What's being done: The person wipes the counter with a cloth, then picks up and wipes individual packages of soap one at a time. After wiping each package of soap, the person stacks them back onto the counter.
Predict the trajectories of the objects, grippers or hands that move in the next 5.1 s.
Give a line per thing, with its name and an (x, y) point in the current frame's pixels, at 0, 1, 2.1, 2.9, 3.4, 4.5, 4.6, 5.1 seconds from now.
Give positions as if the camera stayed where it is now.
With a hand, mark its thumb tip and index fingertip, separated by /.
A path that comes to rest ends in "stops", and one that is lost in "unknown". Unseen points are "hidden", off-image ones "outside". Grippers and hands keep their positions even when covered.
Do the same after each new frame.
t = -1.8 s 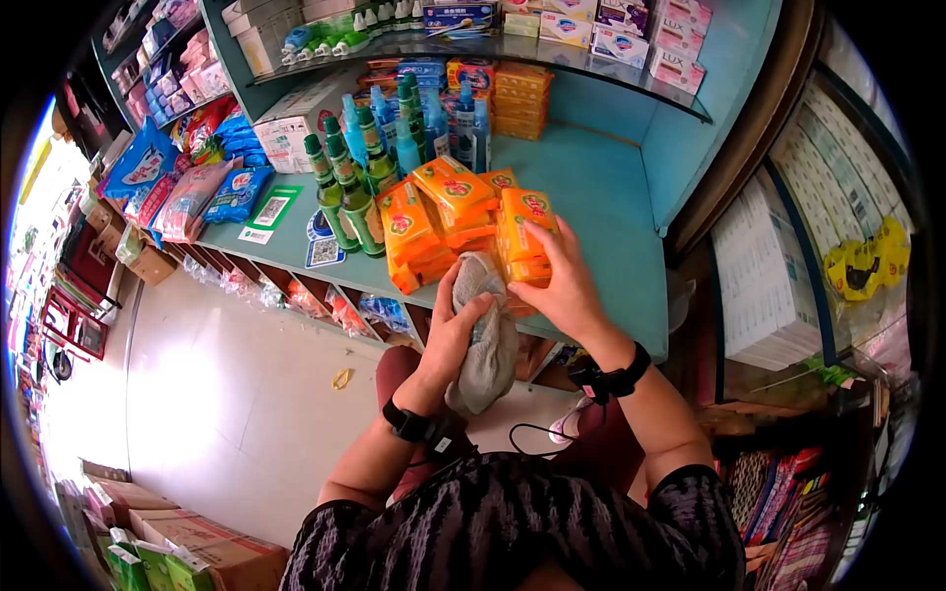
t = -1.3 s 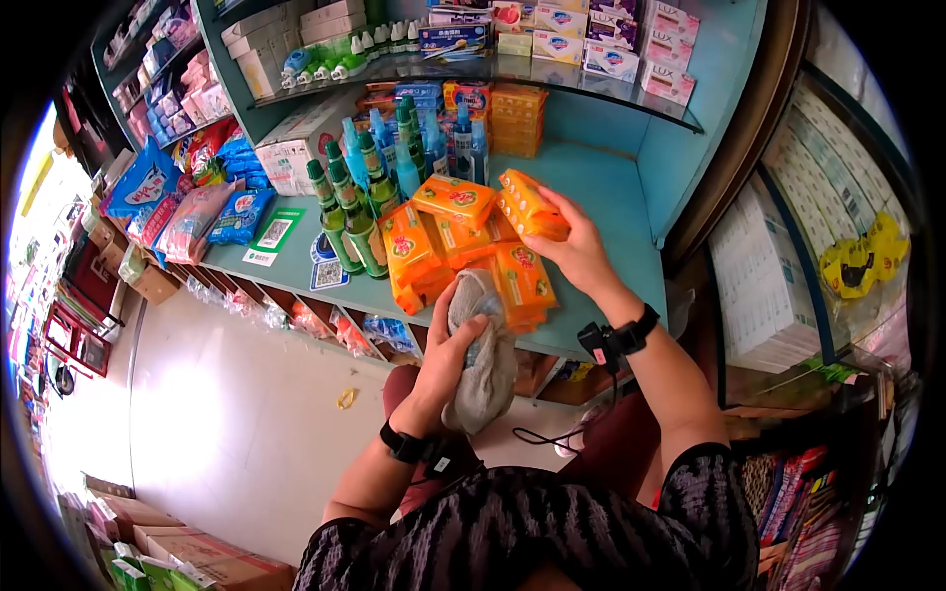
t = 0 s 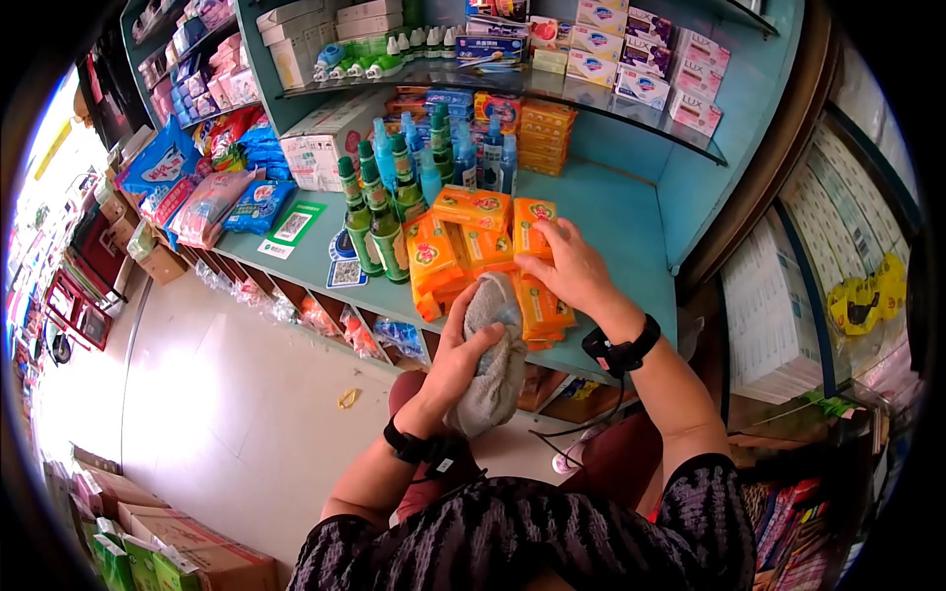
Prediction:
grey cloth: (489, 362) (490, 363) (511, 378) (665, 313) (632, 295) (577, 241) (589, 254) (628, 236)
orange soap package: (534, 228) hidden (544, 260) stops
orange soap package: (473, 207) (469, 210) (528, 223) stops
left hand: (499, 327)/(484, 283) (500, 335)/(487, 292) (514, 349)/(505, 308) (649, 349)/(636, 283) (556, 326)/(563, 300) (515, 317)/(506, 291) (512, 317)/(504, 293) (519, 311)/(509, 288)
right hand: (523, 255)/(545, 225) (466, 220)/(488, 201) (545, 256)/(548, 231) (676, 285)/(673, 259) (617, 291)/(624, 258) (568, 252)/(542, 232) (582, 266)/(559, 245) (631, 217)/(627, 213)

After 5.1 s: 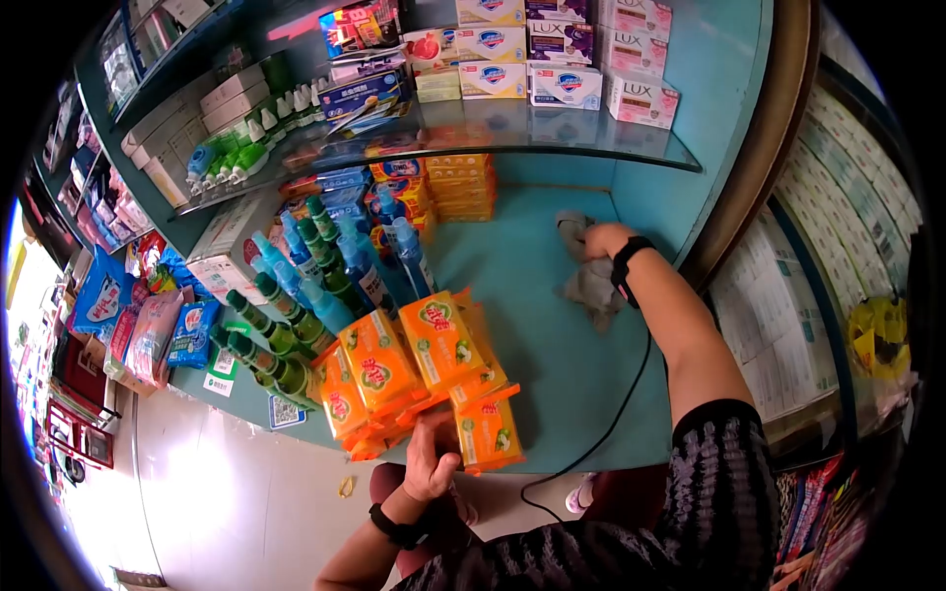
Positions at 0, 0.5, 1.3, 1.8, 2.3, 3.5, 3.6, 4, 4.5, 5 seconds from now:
grey cloth: (588, 275) (593, 249) stops
stack of orange soap packages: (461, 186) (461, 186) (463, 187) (474, 197) (475, 192) (475, 193) (480, 197) stops
left hand: (460, 453)/(448, 413) (457, 456)/(444, 420) (462, 462)/(438, 423) (465, 455)/(447, 417) (466, 451)/(449, 413) (514, 230)/(512, 236) (485, 161)/(480, 174) (481, 155)/(463, 167) (451, 162)/(449, 183) (463, 165)/(488, 183)
right hand: (588, 248)/(582, 241) (504, 150)/(509, 154) (491, 153)/(482, 159) (506, 188)/(511, 193) (492, 200)/(515, 183) (485, 199)/(501, 185) (487, 201)/(502, 181) (485, 202)/(496, 183) (488, 204)/(496, 184) (499, 205)/(502, 181)

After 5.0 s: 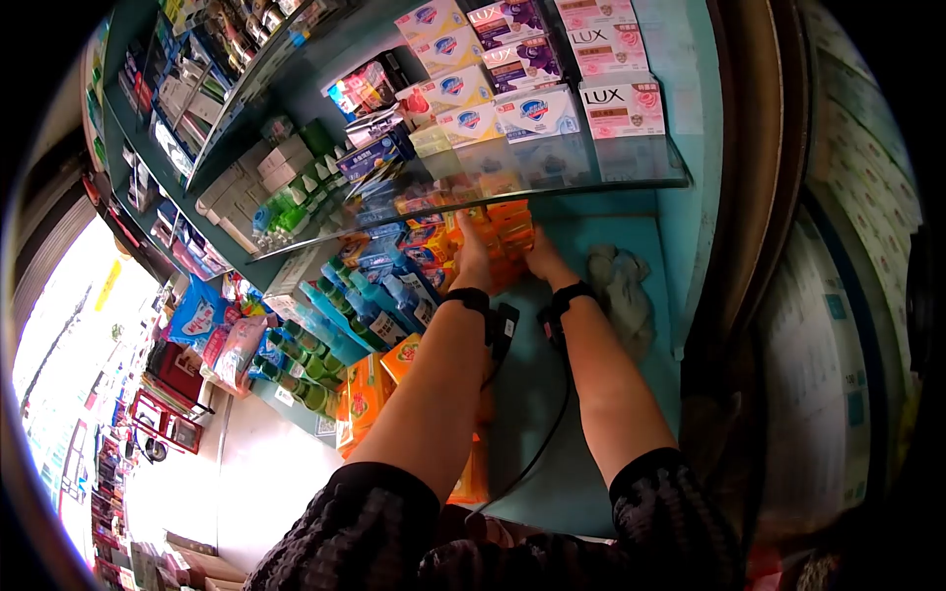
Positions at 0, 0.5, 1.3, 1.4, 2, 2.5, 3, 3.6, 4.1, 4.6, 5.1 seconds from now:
stack of orange soap packages: (498, 239) (519, 254) (554, 392) (556, 410) (552, 442) (508, 448) (499, 437) stops
pair of orange soap packages: hidden hidden (505, 304) (505, 304) (505, 304) (505, 304) (505, 304) (503, 289) (486, 282) (491, 278) (603, 390)
orange soap package: (467, 223) (487, 239) (515, 379) (518, 400) (507, 430) (466, 435) (452, 422) (444, 424) stops
left hand: (463, 213)/(502, 224) (483, 241)/(502, 280) (505, 429)/(513, 417) (503, 455)/(512, 436) (508, 539)/(477, 469) (447, 509)/(431, 469) (496, 497)/(495, 456) (478, 496)/(487, 448) stops
right hand: (520, 244)/(525, 218) (546, 277)/(550, 257) (589, 436)/(589, 406) (581, 458)/(585, 424) (639, 446)/(632, 408) (561, 452)/(559, 415) (528, 457)/(540, 406) (519, 316)/(536, 272) (490, 301)/(489, 261) (492, 294)/(486, 257) (607, 430)/(607, 359)

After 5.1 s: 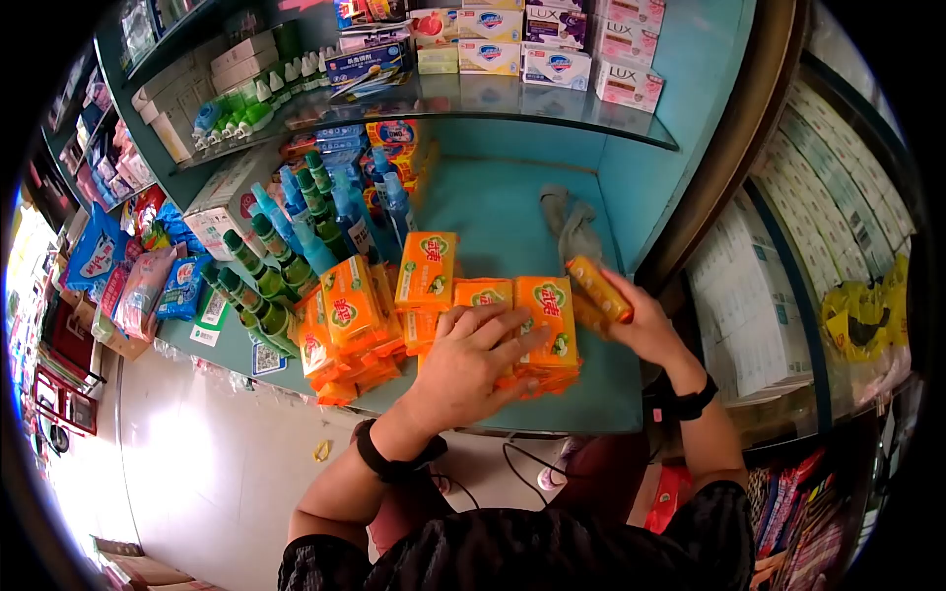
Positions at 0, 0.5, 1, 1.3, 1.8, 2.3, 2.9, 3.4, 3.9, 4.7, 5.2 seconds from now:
grey cloth: (572, 226) (572, 226) (572, 226) (573, 242) (477, 220) (477, 192) (483, 194) (533, 204) (586, 240) (695, 368) (577, 440)
pair of orange soap packages: (594, 294) (600, 334) stops
left hand: (528, 380)/(546, 329) (514, 397)/(521, 339) (460, 344)/(448, 290) (457, 339)/(443, 287) (460, 338)/(443, 287) (460, 337)/(444, 286) (460, 338)/(445, 290) (461, 339)/(444, 290) (455, 338)/(442, 288) (460, 349)/(449, 302) (584, 447)/(582, 397)
right hand: (606, 325)/(606, 265) (602, 372)/(598, 315) (552, 172)/(555, 154) (568, 236)/(554, 211) (460, 224)/(436, 213) (465, 176)/(449, 161) (468, 176)/(445, 168) (526, 185)/(514, 172) (584, 223)/(580, 221) (751, 344)/(732, 286) (611, 467)/(598, 428)

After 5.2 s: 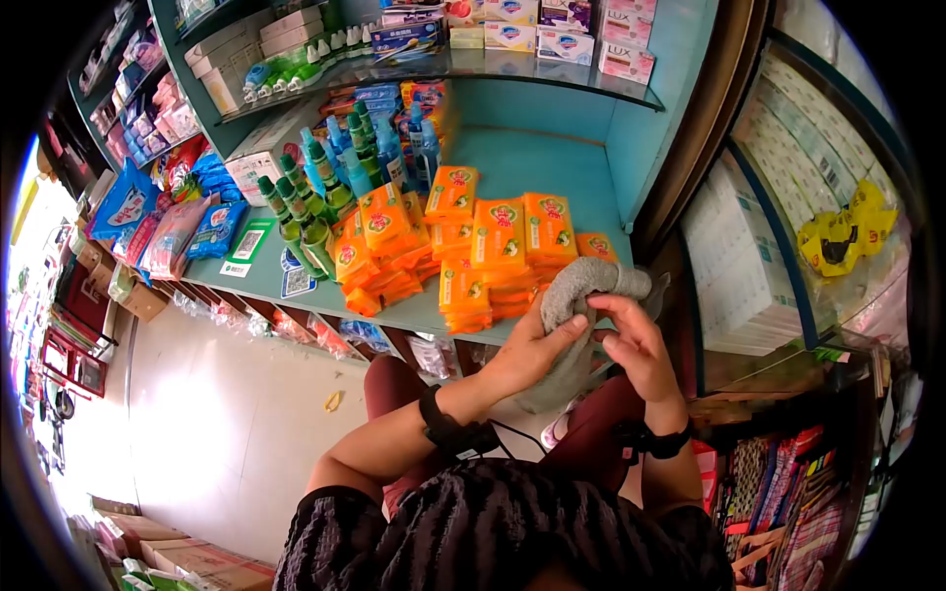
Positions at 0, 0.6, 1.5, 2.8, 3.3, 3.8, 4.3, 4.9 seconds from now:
grey cloth: (576, 318) (573, 317) (625, 314) (621, 306) (628, 296) (602, 305) (620, 305) (620, 305)
orange soap package: (452, 194) (452, 194) (452, 194) (452, 194) (462, 206) (485, 208) (543, 198) (539, 204)
left hand: (582, 319)/(581, 287) (585, 356)/(584, 301) (510, 263)/(486, 210) (513, 304)/(500, 218) (515, 283)/(502, 219) (523, 277)/(530, 220) (591, 268)/(594, 209) (552, 244)/(554, 218)
right hand: (608, 339)/(594, 303) (597, 299)/(599, 255) (627, 263)/(639, 229) (608, 256)/(615, 222) (632, 235)/(632, 206) (601, 245)/(609, 207) (642, 236)/(646, 213) (636, 237)/(641, 210)

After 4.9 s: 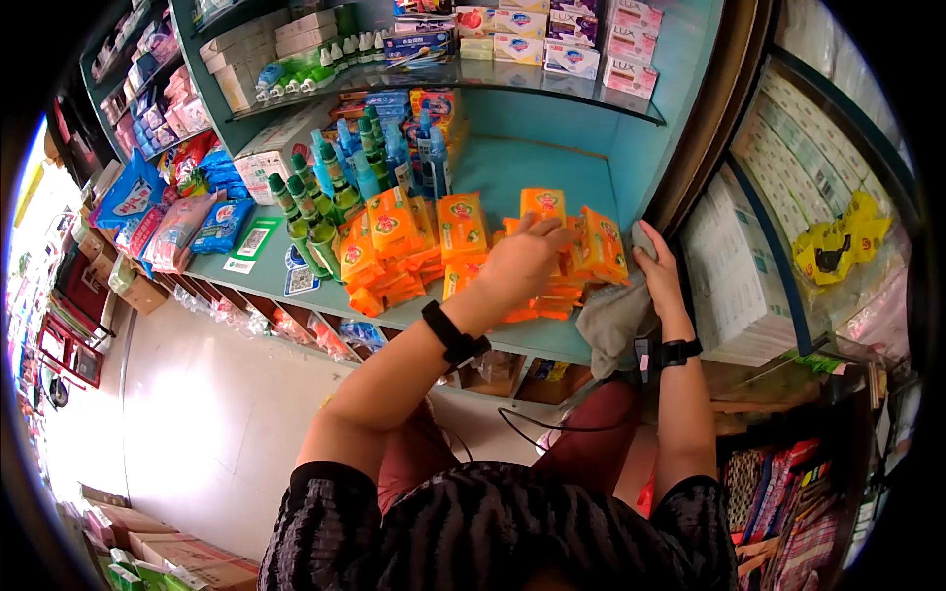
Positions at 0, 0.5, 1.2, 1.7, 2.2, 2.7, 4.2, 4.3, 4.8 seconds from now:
grey cloth: (618, 313) (615, 317) (588, 313) (588, 335) (624, 334) (586, 374) (523, 384) (524, 386) (526, 370)
orange soap package: (542, 213) (537, 225) (575, 317) (578, 291) (579, 316) (548, 344) (610, 341) stops
orange soap package: (538, 253) (538, 253) (538, 253) (538, 253) (538, 253) (538, 253) (506, 307) (503, 314) (493, 317)
left hand: (554, 251)/(556, 226) (560, 263)/(538, 224) (584, 325)/(584, 279) (553, 315)/(566, 282) (549, 325)/(576, 297) (516, 342)/(556, 322) (510, 341)/(510, 295) (526, 349)/(514, 301) (466, 310)/(505, 310)
right hand: (635, 247)/(640, 221) (631, 263)/(643, 227) (601, 293)/(611, 252) (641, 270)/(622, 264) (669, 297)/(638, 273) (636, 305)/(598, 289) (540, 334)/(556, 291) (535, 330)/(546, 294) (552, 324)/(547, 295)

